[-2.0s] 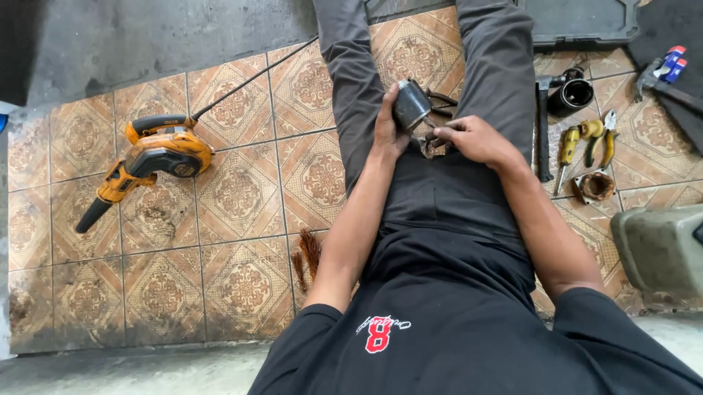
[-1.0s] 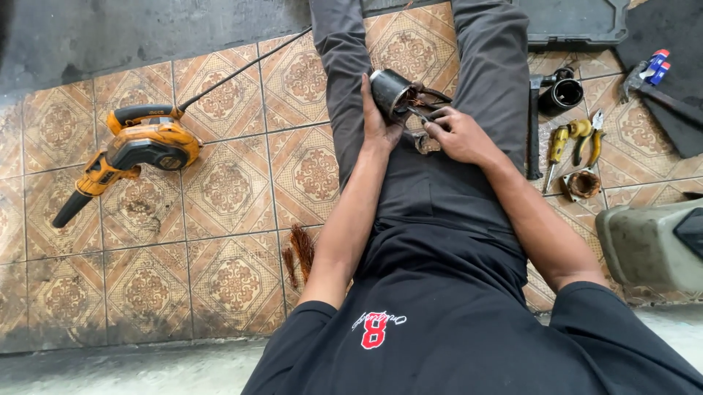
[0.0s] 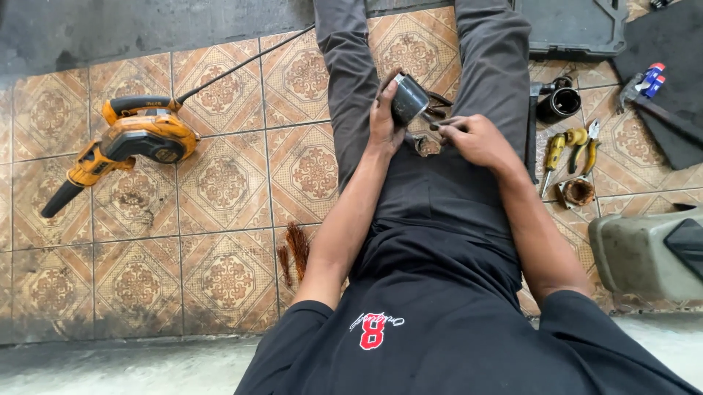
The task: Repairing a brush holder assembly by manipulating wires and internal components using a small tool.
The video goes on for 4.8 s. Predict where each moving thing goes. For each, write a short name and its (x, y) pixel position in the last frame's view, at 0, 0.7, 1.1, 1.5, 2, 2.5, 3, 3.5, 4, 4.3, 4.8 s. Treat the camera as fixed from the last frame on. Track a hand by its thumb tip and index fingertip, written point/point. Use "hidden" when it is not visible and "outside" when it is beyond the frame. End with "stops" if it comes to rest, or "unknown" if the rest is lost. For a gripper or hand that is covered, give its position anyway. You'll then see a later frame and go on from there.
black cylindrical motor housing: (409, 99) (422, 107) (421, 107) (431, 110) (437, 114) (429, 114) (430, 116) (438, 110) (432, 104) (424, 98) (422, 99)
black-handled needle-nose pliers: (437, 125) (459, 90) (455, 99) (479, 66) (535, 24) (478, 97) (486, 94) (507, 77) (506, 79) (491, 94) (475, 104)
thin copper wire strand: hidden hidden hidden (440, 8) (488, 22) (469, 22) (453, 22) (477, 19) (476, 16) (473, 25) (461, 33)
left hand: (396, 86)/(399, 68) (443, 118)/(428, 78) (441, 117)/(428, 76) (449, 128)/(424, 78) (455, 135)/(439, 94) (448, 133)/(431, 94) (450, 134)/(433, 96) (455, 127)/(441, 87) (450, 117)/(426, 86) (445, 108)/(425, 85) (445, 108)/(426, 83)
right hand: (446, 130)/(441, 133) (461, 98)/(466, 95) (455, 104)/(461, 104) (484, 55)/(475, 76) (560, 1)/(543, 6) (487, 99)/(491, 118) (488, 90)/(481, 109) (521, 72)/(507, 77) (523, 76)/(511, 80) (501, 92)/(504, 126) (478, 103)/(473, 129)

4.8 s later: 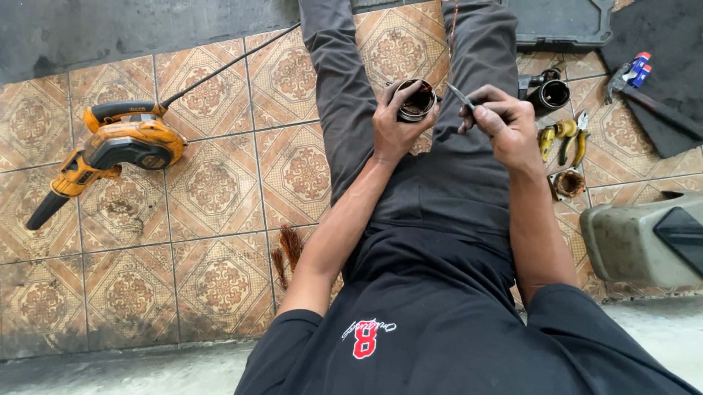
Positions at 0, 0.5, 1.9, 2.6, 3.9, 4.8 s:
black cylindrical motor housing: (414, 100) (398, 95) (391, 93) (386, 96) (389, 97) (362, 93)
black-handled needle-nose pliers: (469, 105) (462, 97) (422, 137) (401, 119) (400, 121) (391, 127)
thin copper wire strand: hidden hidden (336, 46) (340, 59) (343, 56) (332, 69)
left hand: (438, 108)/(418, 84) (419, 101)/(396, 88) (371, 69)/(383, 79) (363, 72)/(380, 86) (367, 72)/(378, 87) (331, 79)/(358, 78)
right hand: (472, 104)/(467, 131) (467, 98)/(474, 130) (430, 129)/(428, 132) (410, 103)/(413, 120) (411, 105)/(401, 134) (397, 137)/(403, 160)

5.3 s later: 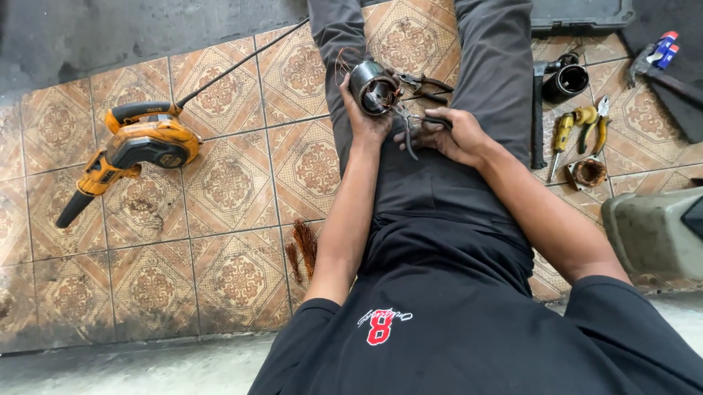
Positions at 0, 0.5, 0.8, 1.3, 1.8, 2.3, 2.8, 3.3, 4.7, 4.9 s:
black cylindrical motor housing: (373, 88) (382, 88) (390, 86) (401, 87) (396, 88) (386, 85) (413, 98) (421, 103) (404, 90) (405, 90)
black-handled needle-nose pliers: (412, 125) (414, 125) (411, 124) (419, 112) (420, 113) (402, 122) (457, 99) (450, 106) (494, 69) (520, 54)
thin copper wire strand: (342, 61) (349, 56) (359, 55) (354, 65) (351, 61) (343, 61) hidden hidden (490, 5) (514, 12)
left hand: (347, 76)/(375, 66) (355, 71)/(385, 63) (362, 67)/(393, 62) (376, 69)/(404, 68) (367, 69)/(403, 67) (356, 69)/(387, 63) (442, 112)/(404, 68) (441, 122)/(410, 69) (429, 101)/(398, 75) (428, 100)/(406, 75)
right hand: (432, 111)/(444, 128) (428, 110)/(438, 127) (423, 111)/(415, 124) (433, 95)/(426, 102) (435, 102)/(446, 115) (429, 111)/(409, 115) (460, 111)/(469, 125) (446, 116)/(450, 115) (511, 78)/(497, 94) (539, 64)/(519, 61)

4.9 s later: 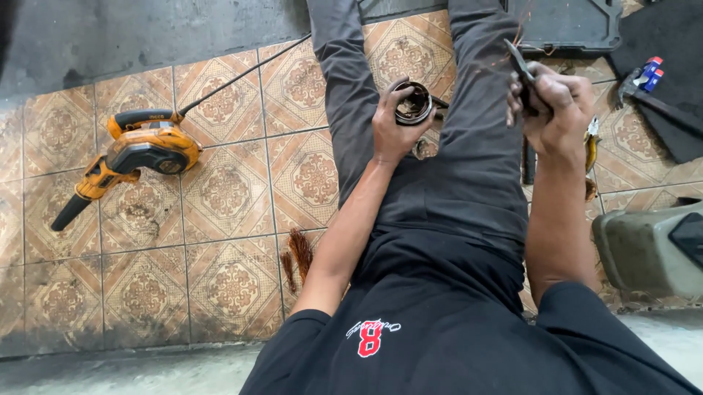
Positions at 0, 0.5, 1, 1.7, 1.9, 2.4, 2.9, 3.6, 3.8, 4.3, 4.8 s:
black cylindrical motor housing: (411, 103) (395, 104) (375, 102) (380, 105) (379, 104) (384, 104) (383, 105) (368, 101) (371, 101) (384, 106) (373, 102)
black-handled needle-nose pliers: (524, 72) (450, 73) (414, 121) (396, 129) (397, 129) (406, 128) (404, 127) (400, 134) (409, 127) (411, 130) (393, 147)
left hand: (433, 113)/(412, 89) (412, 100)/(397, 97) (355, 79)/(360, 84) (358, 80)/(366, 89) (358, 80)/(366, 90) (367, 81)/(370, 91) (363, 80)/(370, 86) (342, 84)/(357, 87) (347, 87)/(362, 81) (369, 89)/(375, 85) (352, 87)/(365, 82)
right hand: (543, 83)/(523, 79) (456, 78)/(438, 86) (423, 111)/(427, 123) (406, 106)/(399, 117) (407, 105)/(399, 117) (409, 104)/(403, 121) (409, 114)/(402, 140) (408, 126)/(412, 135) (418, 125)/(420, 143) (419, 120)/(424, 146) (401, 147)/(397, 164)

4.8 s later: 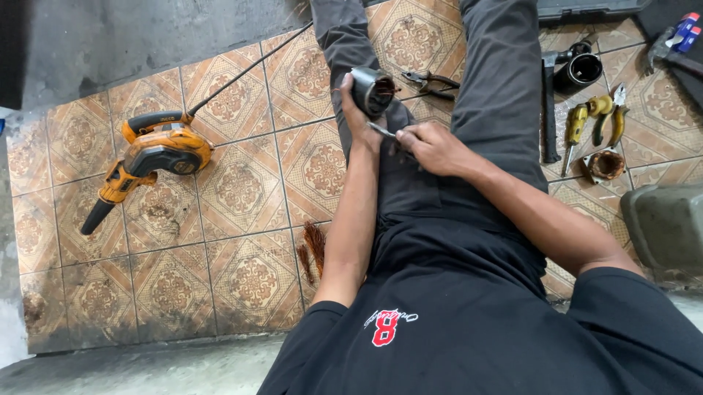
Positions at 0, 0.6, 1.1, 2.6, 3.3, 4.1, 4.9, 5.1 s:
black cylindrical motor housing: (371, 91) (373, 92) (384, 93) (373, 93) (373, 92) (398, 94) (395, 86) (405, 90)
black-handled needle-nose pliers: (393, 136) (411, 117) (414, 118) (417, 115) stops
twisted copper wire strands: (338, 82) (336, 87) (341, 81) (336, 88) (335, 87) (347, 86) (457, 32) (489, 16)
left hand: (348, 77)/(362, 70) (350, 78)/(362, 67) (364, 79)/(375, 70) (349, 78)/(368, 68) (350, 79)/(366, 69) (401, 76)/(395, 79) (423, 99)/(395, 67) (431, 109)/(403, 67)
right hand: (401, 135)/(399, 153) (417, 105)/(409, 127) (419, 102)/(411, 123) (416, 131)/(424, 125) (415, 127)/(422, 123) (418, 106)/(423, 123) (444, 103)/(456, 119) (443, 97)/(430, 108)

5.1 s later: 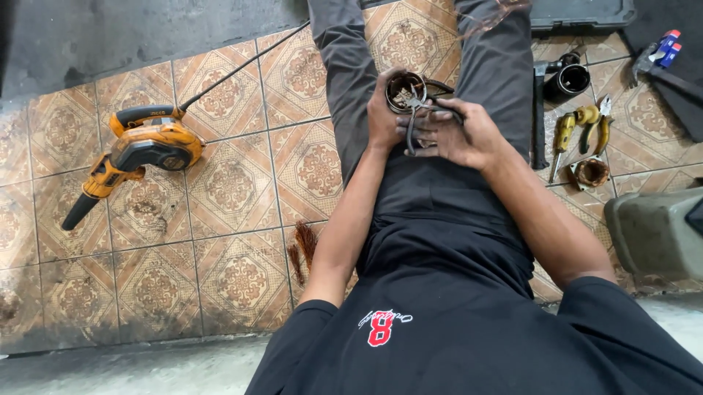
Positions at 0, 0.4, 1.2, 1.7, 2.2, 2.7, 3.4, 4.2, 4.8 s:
black cylindrical motor housing: (404, 92) (404, 92) (410, 95) (416, 103) (427, 98) (407, 90) (397, 95) (372, 91) (378, 93)
black-handled needle-nose pliers: (420, 114) (428, 117) (433, 107) (466, 86) (506, 83) (470, 95) (441, 81) (398, 118) (402, 118)
twisted copper wire strands: (489, 22) (480, 21) (463, 18) (506, 37) (543, 35) (516, 44) (468, 12) hidden hidden
left hand: (429, 111)/(402, 69) (429, 106)/(399, 71) (430, 115)/(406, 72) (437, 119)/(416, 78) (451, 118)/(427, 73) (435, 99)/(407, 79) (401, 80)/(390, 88) (348, 73)/(364, 72) (354, 74)/(369, 74)
right hand: (442, 100)/(429, 110) (445, 116)/(432, 119) (430, 122)/(435, 118) (478, 92)/(461, 109) (521, 95)/(511, 129) (484, 107)/(478, 137) (450, 87)/(451, 120) (413, 103)/(401, 106) (407, 101)/(403, 110)

